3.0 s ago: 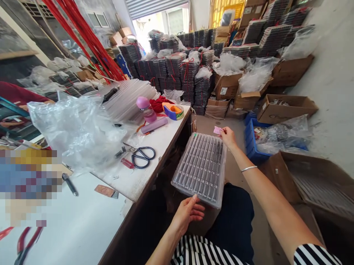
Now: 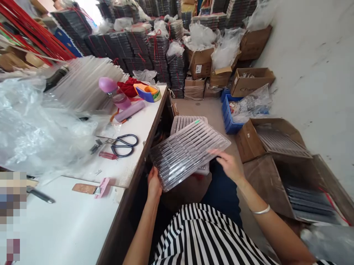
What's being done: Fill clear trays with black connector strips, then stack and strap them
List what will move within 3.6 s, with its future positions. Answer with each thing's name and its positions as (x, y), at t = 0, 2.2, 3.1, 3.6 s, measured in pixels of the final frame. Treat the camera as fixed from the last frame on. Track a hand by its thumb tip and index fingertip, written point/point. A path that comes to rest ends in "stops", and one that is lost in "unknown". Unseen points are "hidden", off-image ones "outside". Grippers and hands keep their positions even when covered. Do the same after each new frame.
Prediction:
filled clear tray with green sticker: (188, 152) (92, 205) (92, 205) hidden
clear tray of black connector strips: (186, 122) (189, 145) (219, 156) (102, 188)
left hand: (156, 166)/(158, 163) (168, 211)/(168, 220) (184, 185)/(178, 177) outside/(6, 262)
right hand: (217, 159)/(208, 153) (176, 122)/(180, 120) unknown

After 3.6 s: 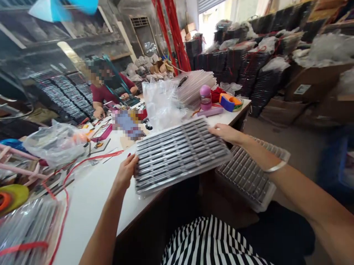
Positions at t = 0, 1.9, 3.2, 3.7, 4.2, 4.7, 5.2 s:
pink paper slip: (176, 154) (176, 154) (176, 154) (176, 154) (176, 158) (172, 160) (223, 150)
clear tray of black connector strips: (178, 153) (203, 174) (251, 161) (251, 165) (255, 165) stops
right hand: (205, 129)/(212, 135) (265, 158)/(247, 158) unknown

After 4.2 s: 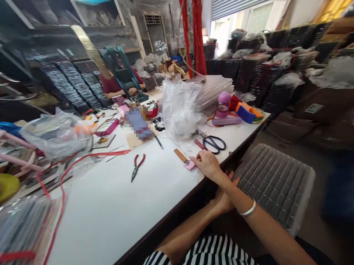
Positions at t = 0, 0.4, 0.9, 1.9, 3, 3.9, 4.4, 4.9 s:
pink paper slip: (191, 164) (187, 167) (246, 162) (294, 194) (289, 163) stops
clear ribbed tray lid: hidden hidden hidden (278, 169) (277, 177) (274, 175) (273, 175) (271, 175)
left hand: (243, 195)/(240, 178) (251, 206)/(248, 182) unknown
right hand: (191, 157)/(196, 160) (189, 161)/(196, 164) (255, 158)/(253, 161) (307, 184)/(303, 187) (316, 186)/(317, 186) (298, 176)/(295, 167) (294, 175)/(291, 165) (280, 171)/(282, 162)

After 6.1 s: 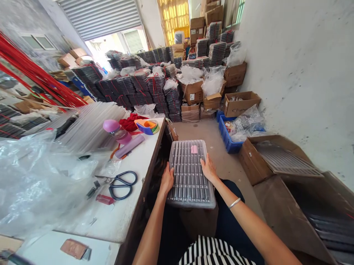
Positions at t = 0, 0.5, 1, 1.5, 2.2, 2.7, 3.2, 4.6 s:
green plastic strap: hidden hidden hidden hidden (186, 139) (185, 155) stops
right hand: (199, 161)/(204, 154) (200, 161)/(202, 153) (186, 167)/(189, 156) (181, 170)/(181, 160) (181, 169)/(182, 160) (184, 168)/(182, 161) (214, 167)/(214, 166) (187, 161)/(189, 159)

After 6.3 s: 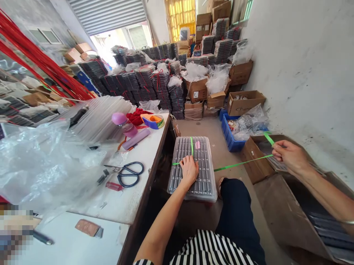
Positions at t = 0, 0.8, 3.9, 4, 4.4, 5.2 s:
clear tray of black connector strips: (192, 166) (192, 166) (201, 165) stops
green plastic strap: (238, 164) (193, 146) (202, 166) (204, 165) (200, 217) (205, 182)
left hand: (196, 162)/(193, 160) (195, 164)/(194, 160) (202, 159)/(199, 155) (201, 160)/(200, 157) (210, 179)/(216, 165) (206, 194)/(205, 179)
right hand: (272, 140)/(273, 146) (188, 136)/(188, 137) (204, 199)/(203, 197) (205, 200)/(204, 199) (213, 211)/(206, 205) (231, 206)/(231, 222)

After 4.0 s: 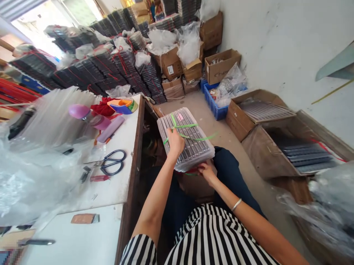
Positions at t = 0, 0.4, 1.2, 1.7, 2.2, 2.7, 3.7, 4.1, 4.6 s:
green plastic strap: (187, 135) (190, 178) (186, 147) (188, 152) (180, 138) (179, 138) (188, 151) (187, 144) (184, 144)
left hand: (182, 131)/(180, 129) (187, 141)/(191, 127) (193, 159)/(189, 147) (168, 149)/(174, 139) (188, 147)/(193, 151) (187, 145)/(192, 145) (183, 131)/(181, 126) (176, 125)/(174, 120) (174, 119)/(172, 115)
right hand: (196, 166)/(195, 166) (200, 170)/(194, 168) (211, 160)/(215, 173) (200, 176)/(202, 187) (211, 181)/(206, 189) (207, 204)/(212, 211) (199, 161)/(201, 169) (201, 161)/(201, 170) (194, 160)/(192, 173)

